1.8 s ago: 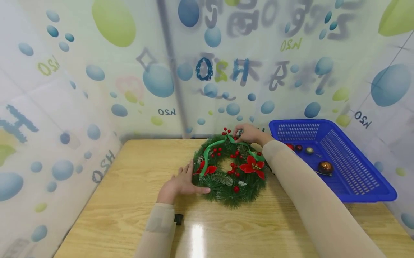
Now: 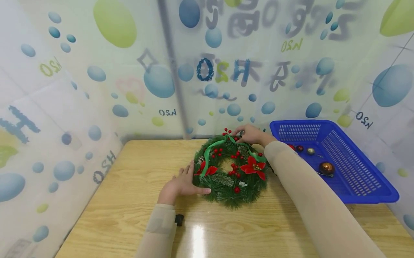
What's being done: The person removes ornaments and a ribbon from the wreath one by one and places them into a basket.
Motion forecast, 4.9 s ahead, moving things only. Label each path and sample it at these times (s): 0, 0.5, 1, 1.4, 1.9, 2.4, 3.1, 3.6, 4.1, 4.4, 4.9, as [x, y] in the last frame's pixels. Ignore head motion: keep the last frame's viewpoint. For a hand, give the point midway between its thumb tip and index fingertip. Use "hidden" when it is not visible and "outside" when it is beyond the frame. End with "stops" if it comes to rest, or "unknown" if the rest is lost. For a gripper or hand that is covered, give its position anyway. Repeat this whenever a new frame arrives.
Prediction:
small red ball ornament: hidden hidden hidden hidden hidden hidden hidden [236, 132] [245, 119] [260, 115] [288, 135]
right hand: [234, 137] [230, 139] [231, 140] [232, 140] [231, 139] [232, 138] [231, 141] [232, 133] [242, 121] [256, 118] [283, 137]

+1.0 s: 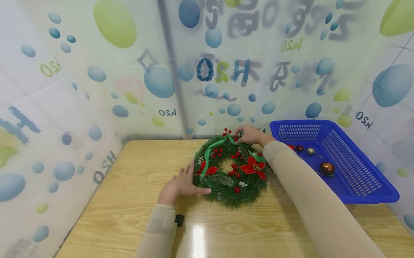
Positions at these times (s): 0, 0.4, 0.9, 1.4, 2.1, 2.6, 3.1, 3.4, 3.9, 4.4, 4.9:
small red ball ornament: hidden hidden hidden hidden hidden [236, 132] [245, 119] [260, 115] [288, 135] [300, 157] [302, 165]
right hand: [231, 140] [232, 140] [231, 140] [232, 138] [231, 141] [232, 133] [242, 121] [256, 118] [283, 137] [296, 159] [298, 167]

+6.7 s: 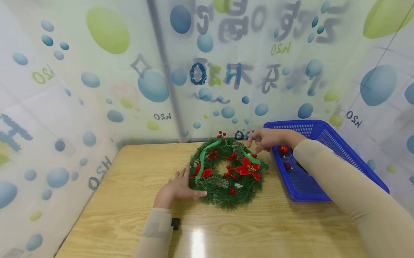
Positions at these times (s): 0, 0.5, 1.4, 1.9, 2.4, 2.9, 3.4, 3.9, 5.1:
small gold ball ornament: hidden hidden [249, 147] [262, 136] [281, 136] [298, 152] [304, 168] [304, 176] [306, 176]
right hand: [247, 151] [246, 156] [246, 149] [258, 137] [278, 137] [295, 154] [301, 169] [302, 178] [273, 151]

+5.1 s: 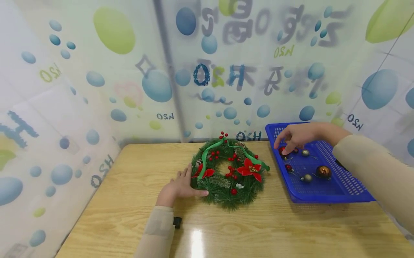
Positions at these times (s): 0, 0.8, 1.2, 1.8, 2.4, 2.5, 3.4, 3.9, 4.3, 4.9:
green ribbon: [225, 141] [225, 141] [225, 141] [217, 147] [204, 159] [206, 156] [225, 145] [237, 146] [241, 143] [240, 140]
right hand: [274, 152] [219, 153] [199, 171] [196, 178] [201, 161] [203, 158] [227, 139] [247, 131] [260, 130] [278, 129]

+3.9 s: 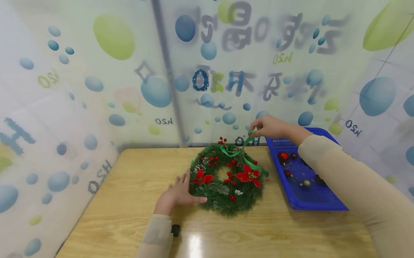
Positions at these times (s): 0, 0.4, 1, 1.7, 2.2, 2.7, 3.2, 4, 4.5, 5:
green ribbon: [236, 153] [240, 149] [239, 146] [238, 150] [249, 152] [266, 155] [267, 151] [267, 152] [267, 152] [251, 158]
right hand: [246, 137] [259, 136] [276, 135] [269, 131] [286, 129] [323, 130] [313, 166] [284, 148] [252, 148] [245, 152]

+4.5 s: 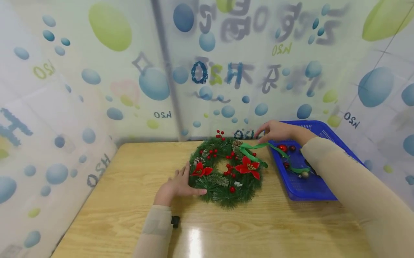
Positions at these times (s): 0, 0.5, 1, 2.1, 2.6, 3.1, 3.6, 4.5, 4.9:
green ribbon: [265, 145] [250, 151] [250, 152] [273, 139] [296, 126] [318, 125] [318, 148] [303, 166] [303, 166]
right hand: [251, 141] [244, 145] [244, 148] [269, 120] [307, 104] [338, 104] [323, 126] [305, 148] [304, 146]

